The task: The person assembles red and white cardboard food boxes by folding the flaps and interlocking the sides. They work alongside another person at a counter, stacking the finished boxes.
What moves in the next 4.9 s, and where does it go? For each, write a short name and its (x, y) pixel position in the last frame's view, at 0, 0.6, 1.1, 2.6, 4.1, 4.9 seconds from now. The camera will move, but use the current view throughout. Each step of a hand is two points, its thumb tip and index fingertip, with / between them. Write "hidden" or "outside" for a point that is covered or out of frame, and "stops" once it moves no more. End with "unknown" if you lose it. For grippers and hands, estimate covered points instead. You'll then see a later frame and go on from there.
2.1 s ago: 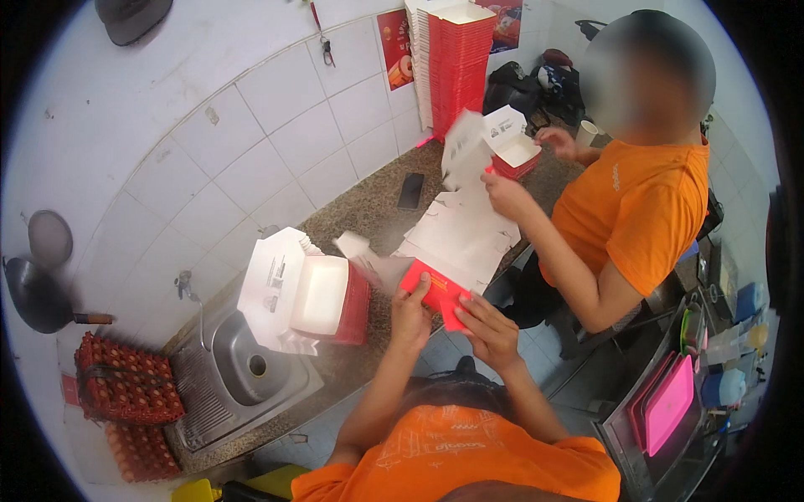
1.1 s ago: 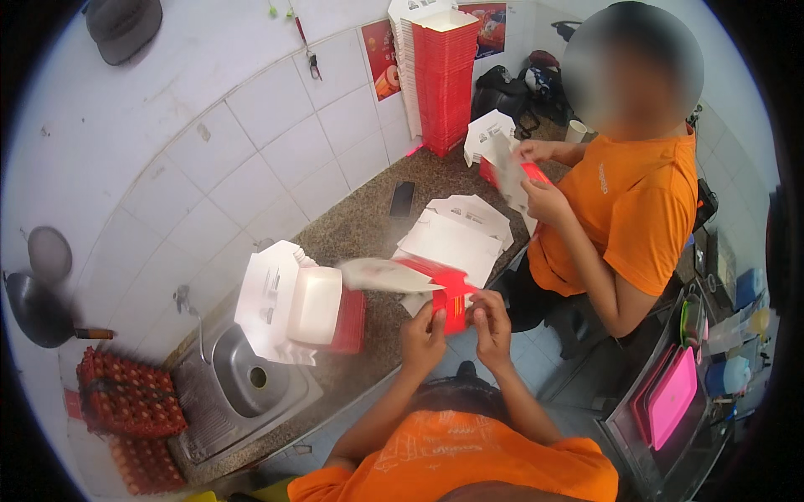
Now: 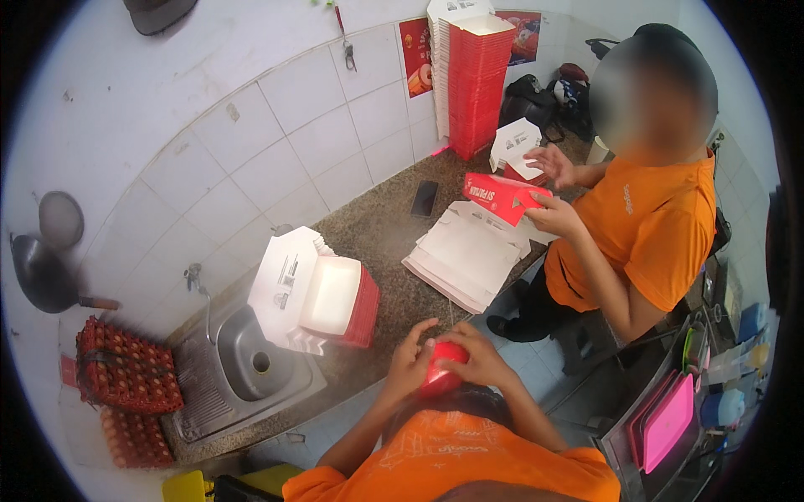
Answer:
red and white cardboard food box: (440, 365) (438, 335) (439, 376) (415, 296) (435, 336) (327, 285)
left hand: (434, 343)/(433, 321) (412, 361)/(407, 328) (436, 378)/(443, 369) (425, 306)/(437, 313) (431, 392)/(429, 344) (345, 342)/(337, 336)
right hand: (437, 368)/(442, 343) (491, 319)/(489, 312) (466, 345)/(460, 338) (451, 333)/(453, 312) (448, 306)/(452, 285) (345, 261)/(340, 243)

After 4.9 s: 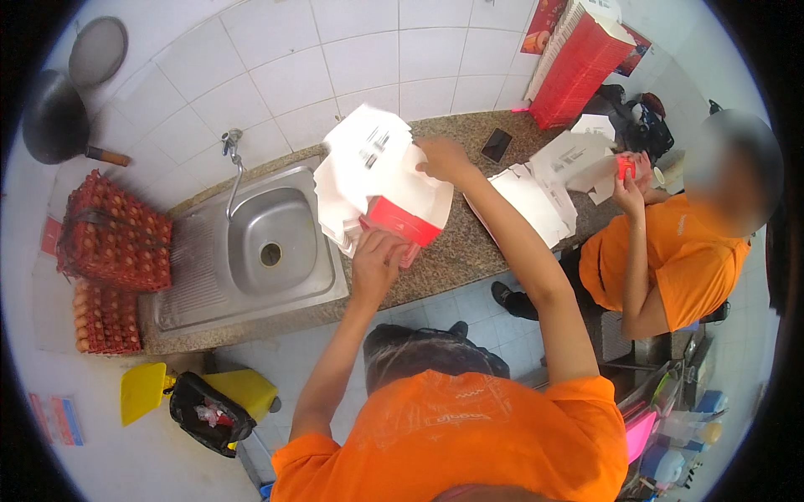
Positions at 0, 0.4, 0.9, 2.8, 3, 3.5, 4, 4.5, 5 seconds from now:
left hand: (404, 250)/(399, 242) (405, 252)/(396, 246) (407, 249)/(396, 246) (396, 232)/(364, 210) (398, 232)/(364, 208) (405, 235)/(361, 202) (405, 233)/(355, 205) (403, 235)/(355, 204) (386, 241)/(357, 225)
right hand: (421, 169)/(421, 150) (427, 168)/(423, 152) (419, 161)/(419, 141) (419, 150)/(429, 162) (419, 151)/(425, 160) (414, 150)/(426, 163) (437, 147)/(435, 164) (484, 238)/(491, 212) (504, 214)/(504, 213)

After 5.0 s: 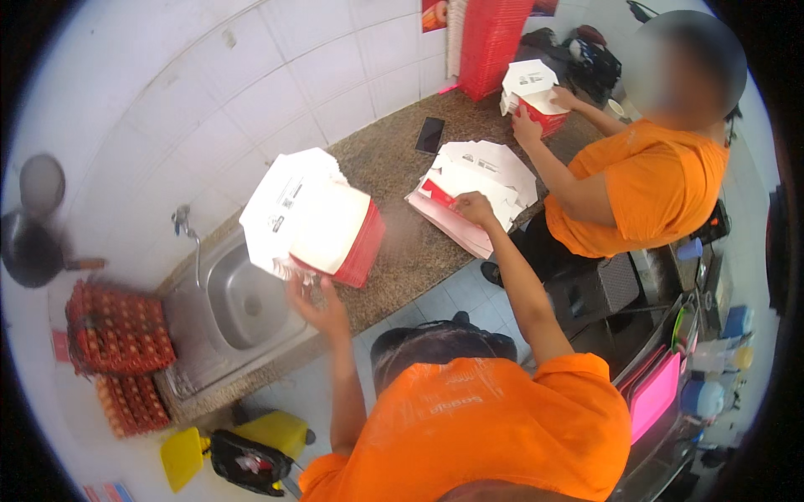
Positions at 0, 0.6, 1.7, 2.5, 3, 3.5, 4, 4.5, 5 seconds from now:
red and white cardboard food box: (472, 191) (455, 220) (458, 208) (443, 211) (464, 308) (405, 339) (412, 317) (395, 346) (430, 334)
left hand: (326, 279)/(296, 273) (421, 247)/(422, 242) (494, 226)/(497, 228) (492, 248)/(492, 244) (486, 297)/(481, 277) (445, 294)/(434, 263) (409, 336)/(412, 322) (436, 321)/(448, 325) (448, 296)/(452, 308)
right hand: (454, 204)/(454, 201) (479, 254)/(482, 245) (500, 265)/(506, 242) (530, 237)/(522, 216) (504, 298)/(501, 278) (443, 348)/(448, 300) (497, 285)/(495, 290) (454, 280)/(457, 277) (459, 278)/(450, 269)

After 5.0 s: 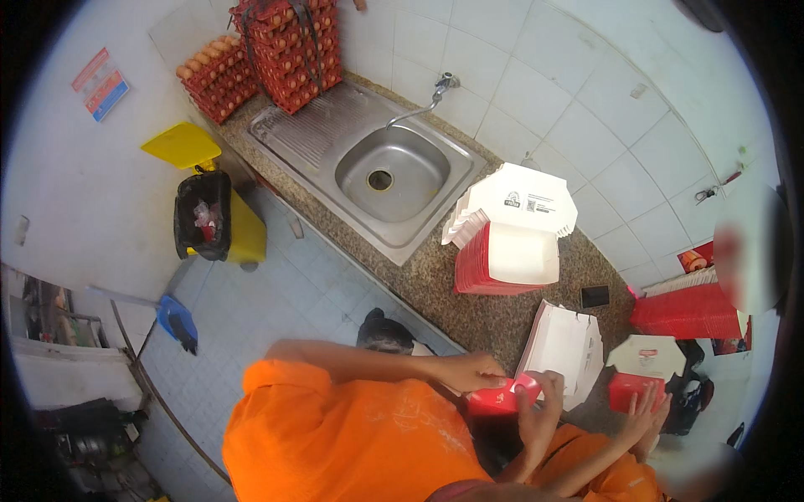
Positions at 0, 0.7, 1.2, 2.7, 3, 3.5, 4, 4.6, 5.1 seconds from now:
red and white cardboard food box: (501, 399) (570, 318) (590, 301) (518, 279) (516, 280) (524, 235) (531, 238) stops
left hand: (504, 386)/(488, 392) (571, 344)/(574, 326) (588, 339)/(583, 347) (478, 358)/(508, 334) (487, 300)/(510, 267) (483, 276)/(482, 267) (484, 281)/(481, 271) (480, 279)/(486, 244) (484, 286)/(490, 243)
right hand: (523, 389)/(528, 379) (541, 372)/(554, 378) (569, 370)/(587, 357) (560, 342)/(569, 332) (541, 273)/(549, 259) (551, 254)/(564, 231) (483, 283)/(496, 267) (487, 251)/(497, 250) (491, 240)/(497, 250)

